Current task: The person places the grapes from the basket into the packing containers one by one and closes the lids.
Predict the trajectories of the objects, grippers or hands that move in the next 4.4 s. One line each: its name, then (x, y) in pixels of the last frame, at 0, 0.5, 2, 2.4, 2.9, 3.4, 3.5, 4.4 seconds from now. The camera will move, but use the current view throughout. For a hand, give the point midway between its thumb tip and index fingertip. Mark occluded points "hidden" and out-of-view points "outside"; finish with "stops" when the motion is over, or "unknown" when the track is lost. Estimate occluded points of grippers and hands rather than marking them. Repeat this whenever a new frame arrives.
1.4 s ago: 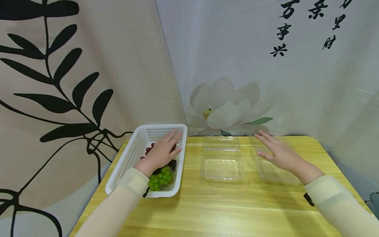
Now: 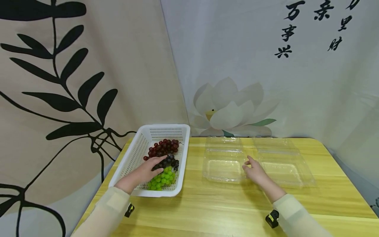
green grape bunch: (162, 179) (162, 179) (163, 177) (164, 165) (169, 158) (174, 152) (176, 151) (203, 145)
left hand: (162, 162) (163, 170) (164, 170) (161, 162) (165, 155) (171, 149) (172, 148) (199, 143)

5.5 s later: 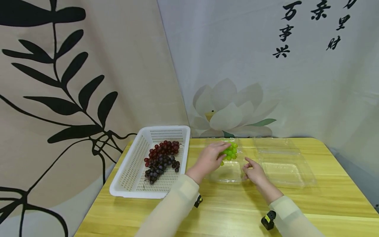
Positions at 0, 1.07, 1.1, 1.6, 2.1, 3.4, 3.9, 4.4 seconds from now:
green grape bunch: (227, 153) (230, 160) (230, 160) (228, 162) (226, 163) stops
left hand: (225, 150) (228, 156) (228, 156) (225, 158) (220, 161) (225, 154) (219, 151) (202, 152)

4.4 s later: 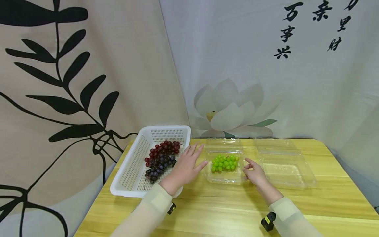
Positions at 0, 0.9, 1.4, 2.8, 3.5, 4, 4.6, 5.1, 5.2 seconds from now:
dark purple grape bunch: (161, 167) (161, 167) (161, 167) (163, 166) (165, 164) (164, 163) (163, 156) (167, 151) (168, 150)
left hand: (203, 152) (169, 153) (157, 159) (154, 167) (156, 165) (155, 161) (157, 153) (159, 149) (159, 148)

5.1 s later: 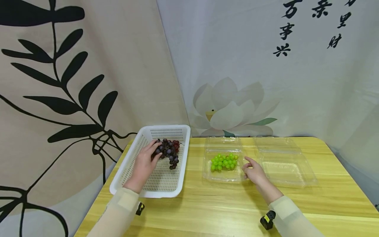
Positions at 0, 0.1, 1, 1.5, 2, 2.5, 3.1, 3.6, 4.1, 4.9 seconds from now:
dark purple grape bunch: (165, 151) (167, 150) (172, 140) (178, 137) (190, 137) (199, 139) (212, 143) (222, 150) (224, 155) (228, 162)
left hand: (158, 148) (159, 147) (163, 138) (168, 135) (180, 134) (191, 136) (203, 139) (213, 146) (217, 151) (221, 158)

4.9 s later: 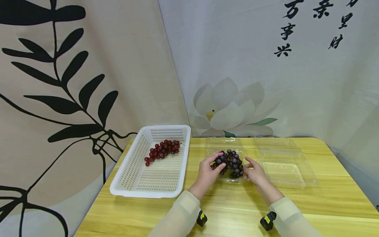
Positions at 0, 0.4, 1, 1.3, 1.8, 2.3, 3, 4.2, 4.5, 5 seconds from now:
dark purple grape bunch: (228, 163) (228, 164) (227, 166) (226, 167) (226, 169) stops
left hand: (221, 158) (221, 162) (216, 168) (215, 165) (216, 167) (216, 170) (201, 161) (202, 164) stops
right hand: (241, 164) (241, 163) (241, 163) (241, 163) (241, 163) (241, 163) (242, 162) (219, 173) (221, 166) (240, 146)

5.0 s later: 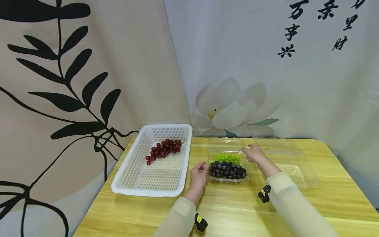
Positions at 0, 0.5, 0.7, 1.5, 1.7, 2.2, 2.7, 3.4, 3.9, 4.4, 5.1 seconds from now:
right hand: (242, 146) (239, 148) (239, 148) (242, 135) (243, 132) (245, 134) (245, 146) (244, 165) (245, 169) (243, 180) (242, 181)

